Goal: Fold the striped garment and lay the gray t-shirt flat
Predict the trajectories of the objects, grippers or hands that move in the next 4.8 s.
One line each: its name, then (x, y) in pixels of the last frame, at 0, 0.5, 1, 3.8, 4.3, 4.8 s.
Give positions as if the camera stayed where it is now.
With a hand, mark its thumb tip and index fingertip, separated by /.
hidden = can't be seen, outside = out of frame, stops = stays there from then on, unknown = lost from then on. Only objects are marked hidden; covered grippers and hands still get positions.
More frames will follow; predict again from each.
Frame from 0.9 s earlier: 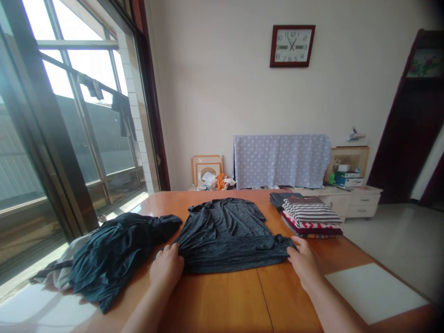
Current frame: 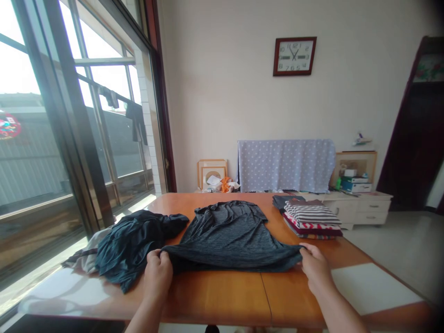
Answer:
dark gray t-shirt: (230, 238) (233, 252) (233, 248) (228, 237) (229, 235) (229, 240)
left hand: (164, 250)/(162, 250) (156, 252)/(162, 254) (181, 255)/(176, 266) (190, 205)/(188, 205) (203, 207)/(201, 208) (202, 213)/(197, 213)

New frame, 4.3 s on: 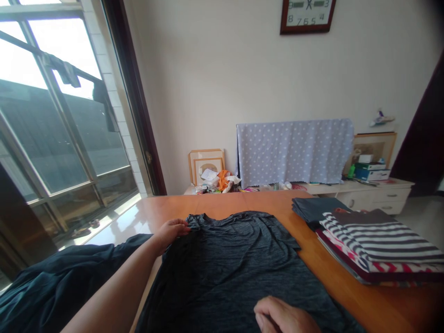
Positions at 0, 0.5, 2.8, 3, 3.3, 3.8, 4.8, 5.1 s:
dark gray t-shirt: (234, 275) (235, 280) (226, 278) (225, 276) (228, 271) (229, 267) (222, 257) (224, 257)
left hand: (189, 228)/(188, 227) (190, 235)/(182, 236) (131, 253)/(132, 248) (145, 243)/(145, 236) (176, 230)/(175, 226) (188, 231)/(184, 231) (195, 211)/(193, 208) (205, 218)/(199, 207)

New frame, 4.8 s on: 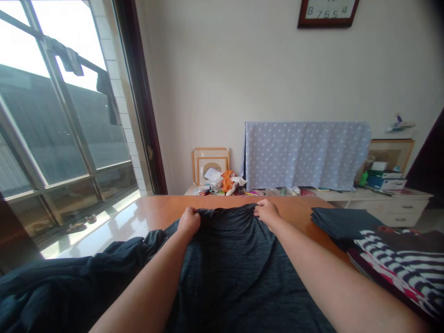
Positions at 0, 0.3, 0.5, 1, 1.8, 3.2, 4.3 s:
dark gray t-shirt: (230, 274) (233, 274) (237, 281) outside outside outside outside
left hand: (200, 216)/(197, 212) (211, 225)/(204, 211) (216, 250)/(211, 232) outside/(193, 316) outside unknown
right hand: (255, 209)/(254, 206) (256, 217)/(258, 205) (261, 240)/(258, 227) outside outside outside outside

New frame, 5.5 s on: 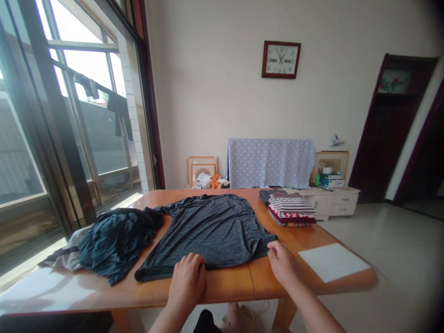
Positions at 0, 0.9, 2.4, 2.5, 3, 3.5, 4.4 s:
left hand: (201, 266)/(205, 268) (217, 261)/(216, 264) (221, 267)/(224, 270) (221, 265)/(224, 269) (225, 269)/(225, 275) (222, 270)/(223, 276) (179, 277)/(181, 271)
right hand: (274, 252)/(269, 248) (282, 240)/(282, 241) (259, 261)/(254, 262) (258, 260)/(252, 258) (245, 268)/(242, 267) (241, 268)/(238, 267) (252, 280)/(249, 284)

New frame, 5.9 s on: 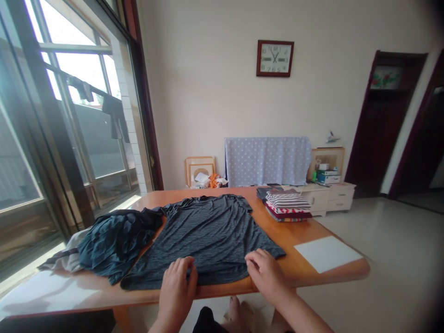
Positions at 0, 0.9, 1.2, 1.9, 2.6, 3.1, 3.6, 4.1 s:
left hand: (194, 269)/(195, 265) (228, 267)/(228, 251) (240, 275)/(241, 274) (237, 283)/(239, 291) (153, 274)/(160, 260) (141, 275)/(145, 269) (128, 286)/(128, 278) (129, 283)/(128, 282)
right hand: (253, 263)/(247, 264) (279, 239)/(277, 233) (279, 240)/(276, 233) (296, 256)/(290, 251) (258, 260)/(250, 254) (260, 271)/(255, 273) (241, 260)/(244, 268) (241, 263)/(242, 270)

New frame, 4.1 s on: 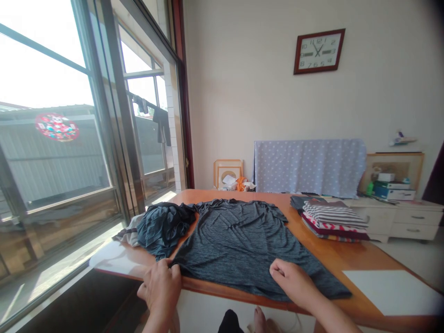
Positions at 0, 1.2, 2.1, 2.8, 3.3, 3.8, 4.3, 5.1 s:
left hand: (173, 264)/(171, 263) (192, 260)/(193, 264) (203, 205)/(202, 205) (200, 206)/(199, 209) (205, 210)/(204, 212) (209, 216)/(209, 218) stops
right hand: (274, 272)/(275, 280) (275, 284)/(271, 284) unknown

